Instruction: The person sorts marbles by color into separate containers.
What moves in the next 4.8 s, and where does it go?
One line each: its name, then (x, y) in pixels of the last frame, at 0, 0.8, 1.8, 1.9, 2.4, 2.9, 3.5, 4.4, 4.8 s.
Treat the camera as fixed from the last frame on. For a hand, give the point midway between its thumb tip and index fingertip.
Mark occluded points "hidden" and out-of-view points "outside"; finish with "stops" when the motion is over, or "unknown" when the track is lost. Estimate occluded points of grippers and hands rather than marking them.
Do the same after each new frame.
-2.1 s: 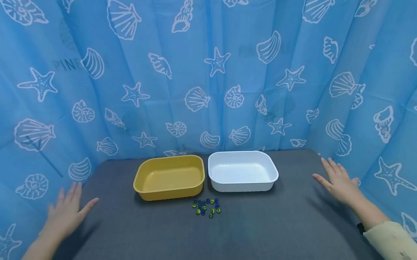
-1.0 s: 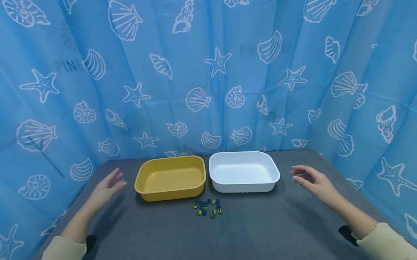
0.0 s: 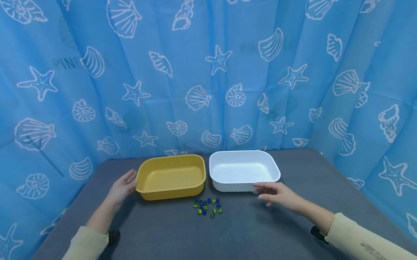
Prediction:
blue glass marble: (218, 200) (218, 200) (218, 200) (218, 200) (218, 200) (217, 199) (218, 193) (201, 172) (188, 163)
right hand: (260, 190) (231, 198) (219, 199) (219, 199) (219, 201) (220, 200) (219, 194) (203, 172) (191, 164)

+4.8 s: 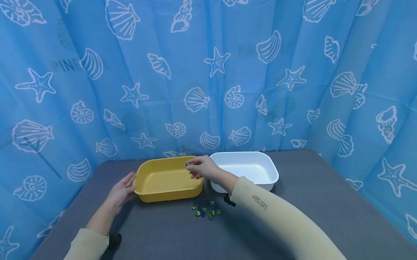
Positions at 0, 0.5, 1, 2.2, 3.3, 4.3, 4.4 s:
blue glass marble: (187, 165) (174, 165) (170, 177) (175, 183) stops
right hand: (189, 166) (177, 167) (172, 179) (183, 167) (214, 201) (221, 207) (221, 207)

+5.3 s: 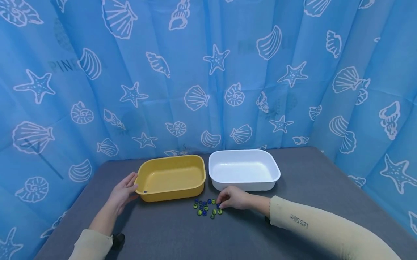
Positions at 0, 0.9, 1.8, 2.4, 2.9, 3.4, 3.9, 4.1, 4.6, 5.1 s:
blue glass marble: (218, 206) (206, 187) (186, 165) (180, 165) (181, 175) (152, 175) stops
right hand: (223, 206) (211, 187) (191, 165) (186, 167) (186, 176) (185, 167) (189, 176) (196, 184) (208, 200) (211, 203)

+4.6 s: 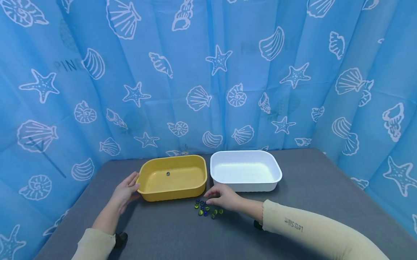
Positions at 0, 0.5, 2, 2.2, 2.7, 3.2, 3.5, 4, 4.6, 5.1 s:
blue glass marble: (210, 201) (210, 201) (209, 195) (206, 189) (197, 178) (189, 171) (183, 172) (182, 169) (182, 171) (183, 176)
right hand: (209, 200) (212, 203) (211, 197) (209, 192) (200, 180) (193, 172) (187, 173) (184, 170) (186, 173) (186, 176)

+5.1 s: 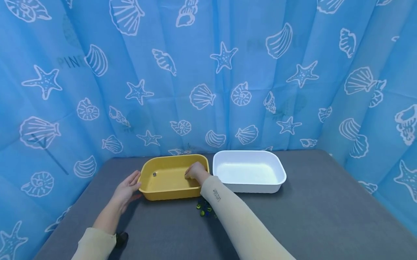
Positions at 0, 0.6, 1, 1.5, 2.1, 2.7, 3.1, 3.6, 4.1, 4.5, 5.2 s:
blue glass marble: (186, 177) (162, 173) stops
blue glass marble: (208, 205) (208, 205) (208, 205) (208, 205) (208, 205) (207, 204) (208, 204) (209, 204) (209, 203) (208, 201) (203, 182)
right hand: (189, 176) (191, 163) (196, 175) (206, 196) (209, 202) (210, 204) (211, 204) (212, 205) (212, 204) (211, 203) (207, 184)

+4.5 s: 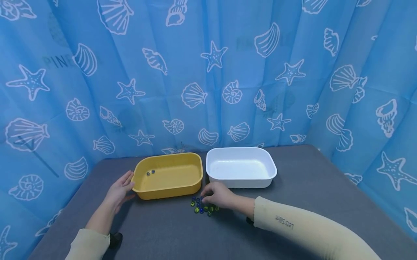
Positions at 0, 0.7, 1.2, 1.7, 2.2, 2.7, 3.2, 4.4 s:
blue glass marble: (201, 198) (196, 179) (191, 168) (183, 165) (177, 165) (177, 171) (178, 176) (168, 170)
right hand: (205, 200) (200, 181) (195, 169) (187, 166) (182, 166) (181, 173) (183, 177) (185, 170)

